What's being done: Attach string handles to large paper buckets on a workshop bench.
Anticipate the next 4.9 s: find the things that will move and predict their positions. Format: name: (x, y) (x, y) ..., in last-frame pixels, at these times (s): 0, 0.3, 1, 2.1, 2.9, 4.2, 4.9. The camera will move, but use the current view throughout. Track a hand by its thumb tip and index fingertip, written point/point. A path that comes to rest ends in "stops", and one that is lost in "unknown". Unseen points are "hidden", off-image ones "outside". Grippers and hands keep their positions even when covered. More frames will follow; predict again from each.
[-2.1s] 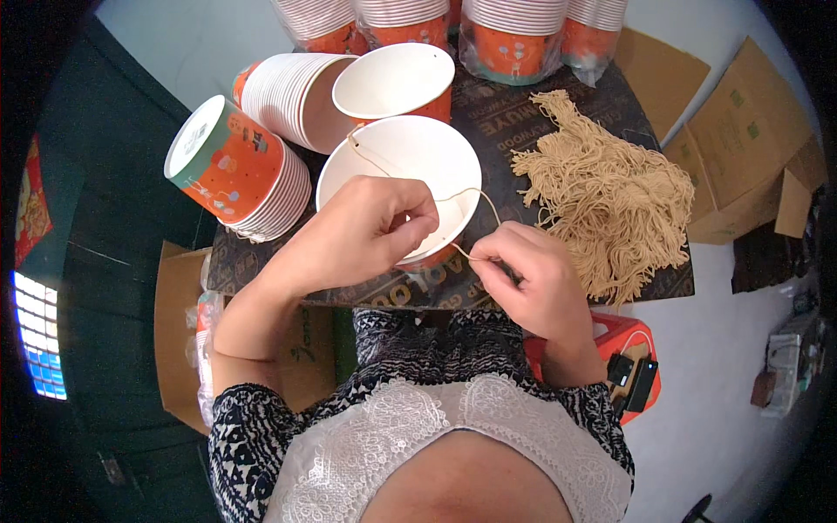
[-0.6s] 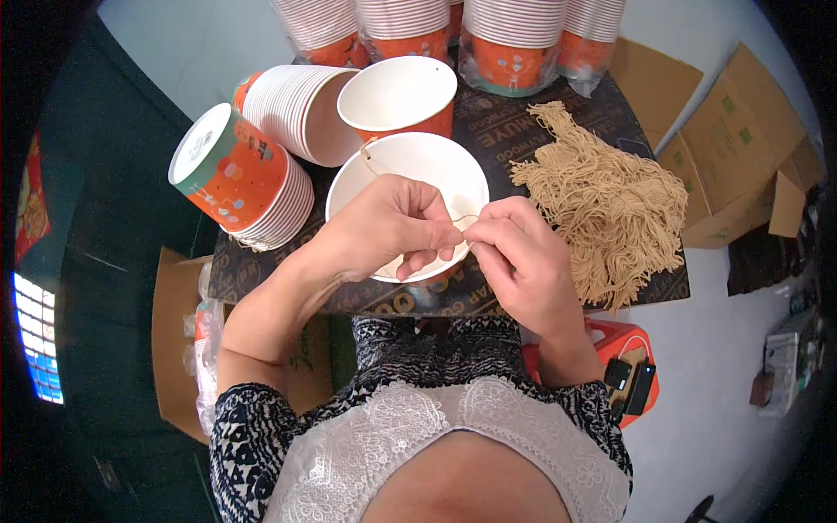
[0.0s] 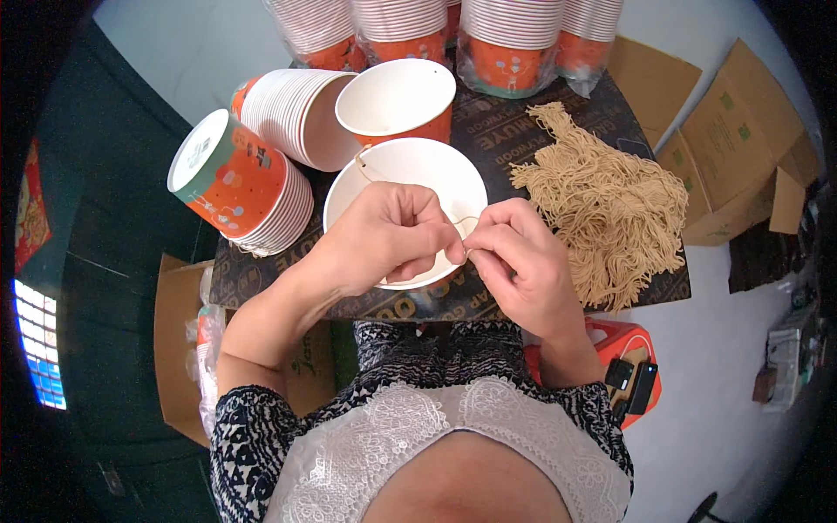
orange paper bucket: (405, 196) (404, 198) (408, 200) (407, 209) (416, 207) stops
tan string: (467, 218) (467, 232) (464, 221) (461, 244) (409, 201) (405, 194) (411, 206)
left hand: (450, 235)/(441, 250) (460, 249)/(453, 254) (465, 253)/(460, 252) (458, 266)/(449, 261) (438, 271)/(441, 262) (441, 275)/(444, 268) (429, 243)/(418, 247)
right hand: (474, 252)/(476, 243) (482, 236)/(480, 224) (490, 245)/(489, 233) (487, 251)/(483, 244) (464, 263)/(461, 254) (452, 260)/(459, 255) (453, 278)/(464, 276)

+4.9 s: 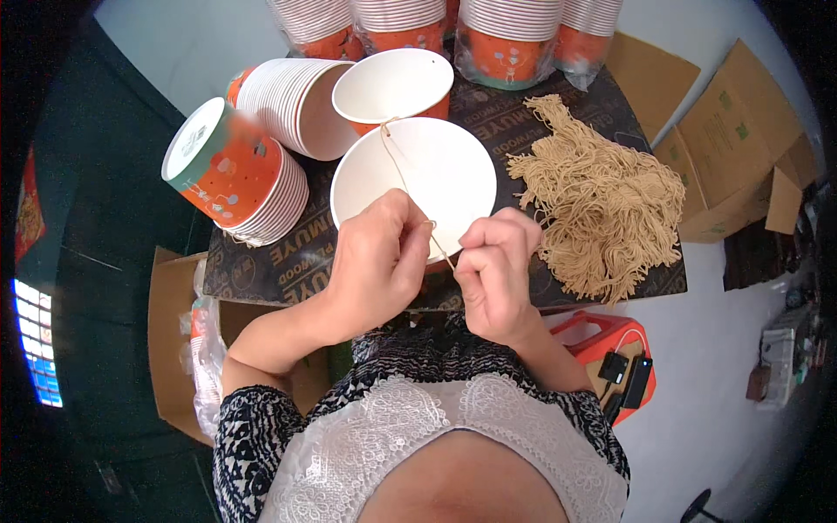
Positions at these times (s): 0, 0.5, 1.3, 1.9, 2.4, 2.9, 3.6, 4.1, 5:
orange paper bucket: (413, 190) (411, 190) (411, 192) (411, 190) (410, 189) (414, 186) (411, 186) (418, 188) (331, 286)
tan string: (408, 194) (401, 179) (416, 200) (417, 197) (418, 193) (410, 175) (407, 178) (448, 208) (228, 211)
left hand: (427, 231)/(415, 235) (431, 230)/(433, 219) (431, 254)/(437, 248) (430, 252)/(434, 243) (434, 255)/(441, 245) (433, 258)/(436, 248) (433, 264)/(426, 256) (421, 252)/(414, 251) (248, 329)/(244, 321)
right hand: (450, 267)/(461, 264) (457, 251)/(468, 243) (456, 247)/(462, 247) (451, 252)/(451, 253) (452, 250)/(453, 250) (445, 249)/(457, 247) (456, 250)/(469, 243) (471, 266)/(485, 265) (530, 217)/(526, 206)

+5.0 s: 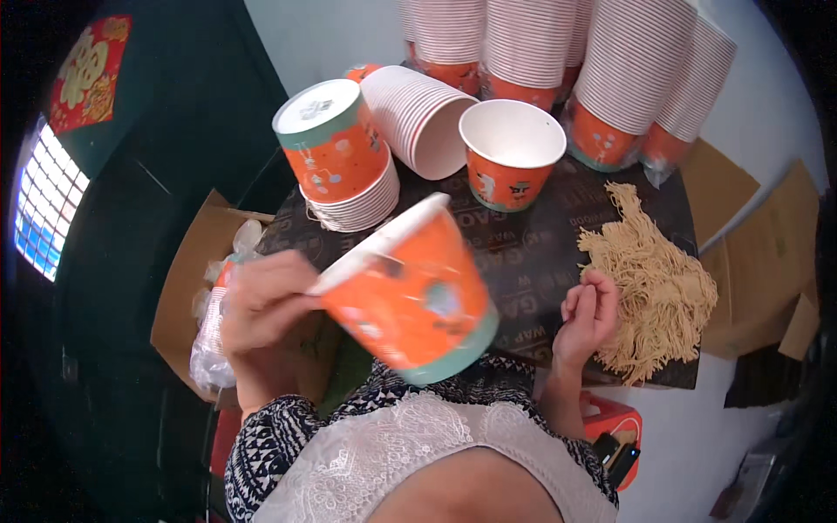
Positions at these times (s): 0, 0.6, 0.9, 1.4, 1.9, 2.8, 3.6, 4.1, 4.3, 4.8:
orange paper bucket: (409, 290) (170, 122) (245, 70) (305, 73) (336, 133) stops
tan string: (329, 186) (243, 162) (245, 142) hidden hidden hidden hidden hidden hidden hidden
orange paper bucket: (511, 153) (511, 153) (511, 153) (511, 153) (511, 153) (511, 153) (488, 209) (480, 210) stops
left hand: (313, 300)/(314, 291) (187, 163)/(190, 148) (270, 86)/(277, 78) (342, 103)/(358, 98) (423, 199)/(434, 177) (413, 173)/(424, 148) (485, 250)/(497, 228) (437, 244)/(447, 245) (437, 244)/(447, 248) (449, 249)/(457, 252)
right hand: (587, 287)/(587, 276) (578, 284)/(572, 278) (576, 287)/(571, 283) (575, 292)/(571, 287) (572, 289)/(567, 284) (560, 291)/(555, 286) (614, 295)/(619, 294) (588, 264)/(587, 261) (587, 261)/(587, 261) (508, 325)/(512, 321)

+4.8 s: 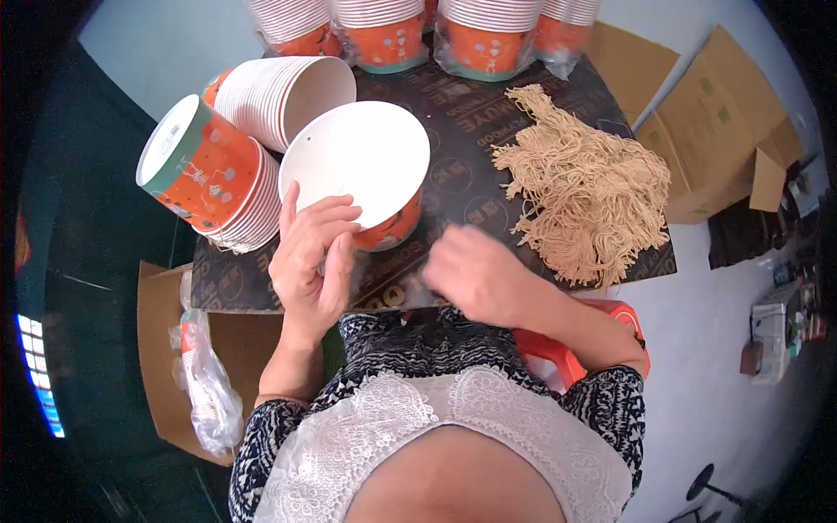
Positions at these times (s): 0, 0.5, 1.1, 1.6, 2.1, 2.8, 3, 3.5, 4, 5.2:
tan string: hidden hidden (491, 174) (444, 230) (416, 284) (427, 207) (422, 198) (417, 193) (409, 191) (420, 202)
right hand: (447, 279)/(448, 273) (525, 162)/(513, 156) (503, 177)/(508, 177) (441, 254)/(447, 257) (420, 292)/(421, 289) (436, 217)/(439, 230) (428, 203)/(432, 216) (421, 200)/(427, 210) (413, 194)/(415, 201) (434, 207)/(437, 203)

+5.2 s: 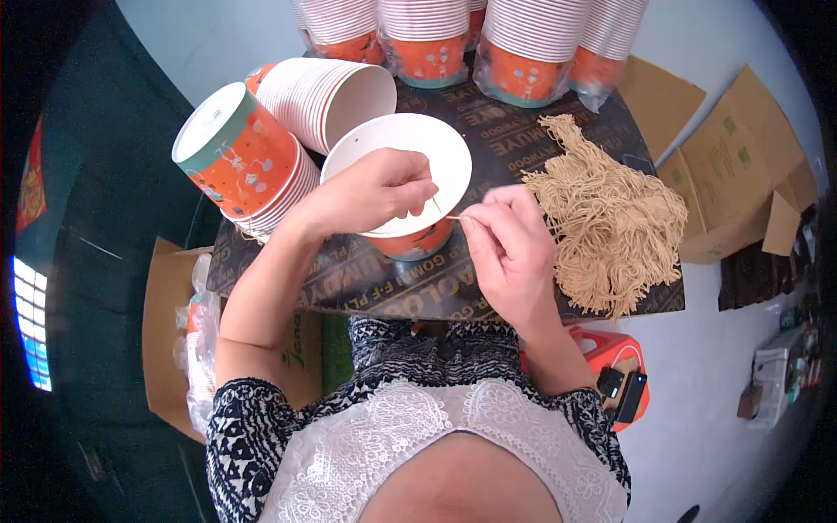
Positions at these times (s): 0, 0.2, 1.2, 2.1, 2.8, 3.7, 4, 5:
orange paper bucket: (400, 184) (399, 189) (399, 191) (407, 187) (403, 187) (414, 175) (416, 175) (436, 182)
tan string: (452, 217) (453, 210) (458, 200) (466, 181) (463, 186) (448, 198) (448, 206) (465, 220)
left hand: (428, 195)/(419, 204) (434, 201)/(424, 211) (458, 214)/(447, 215) (458, 200)/(456, 199) (451, 216)/(444, 212) (436, 212)/(438, 204) (434, 212)/(433, 207) (446, 212)/(448, 203)
right hand: (465, 224)/(469, 220) (464, 207)/(464, 201) (469, 208)/(470, 202) (468, 203)/(474, 195) (473, 201)/(463, 181) (454, 202)/(449, 200) (454, 208)/(454, 203) (477, 228)/(483, 221)

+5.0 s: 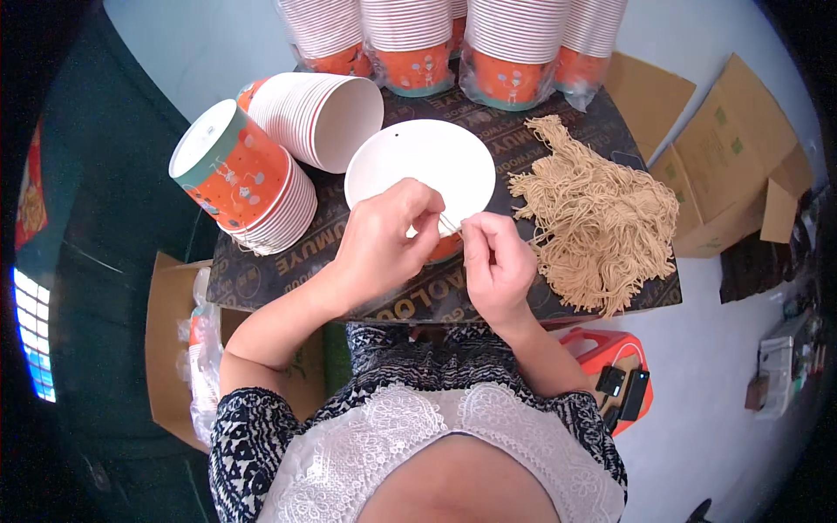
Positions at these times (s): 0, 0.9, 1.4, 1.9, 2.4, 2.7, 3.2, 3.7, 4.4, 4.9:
orange paper bucket: (421, 188) (423, 188) (422, 188) (423, 188) (417, 189) (401, 189) (385, 196) (390, 201) stops
tan string: (450, 224) (452, 224) (451, 231) (458, 246) (469, 252) (503, 253) (478, 235) (461, 207) (463, 222) (461, 230)
left hand: (431, 217)/(432, 207) (441, 230)/(439, 225) (442, 242)/(438, 234) (438, 230)/(432, 230) (329, 198)/(371, 185) (347, 229)/(350, 217) (433, 224)/(447, 164) (460, 317)/(442, 278) (462, 301)/(449, 284) (446, 322)/(439, 323)
right hand: (462, 230)/(467, 224) (455, 225)/(452, 226) (450, 226)/(457, 218) (471, 264)/(477, 263) (495, 289)/(499, 277) (545, 319)/(542, 312) (490, 277)/(469, 286) (485, 236)/(461, 237) (471, 265)/(457, 262) (447, 308)/(443, 295)

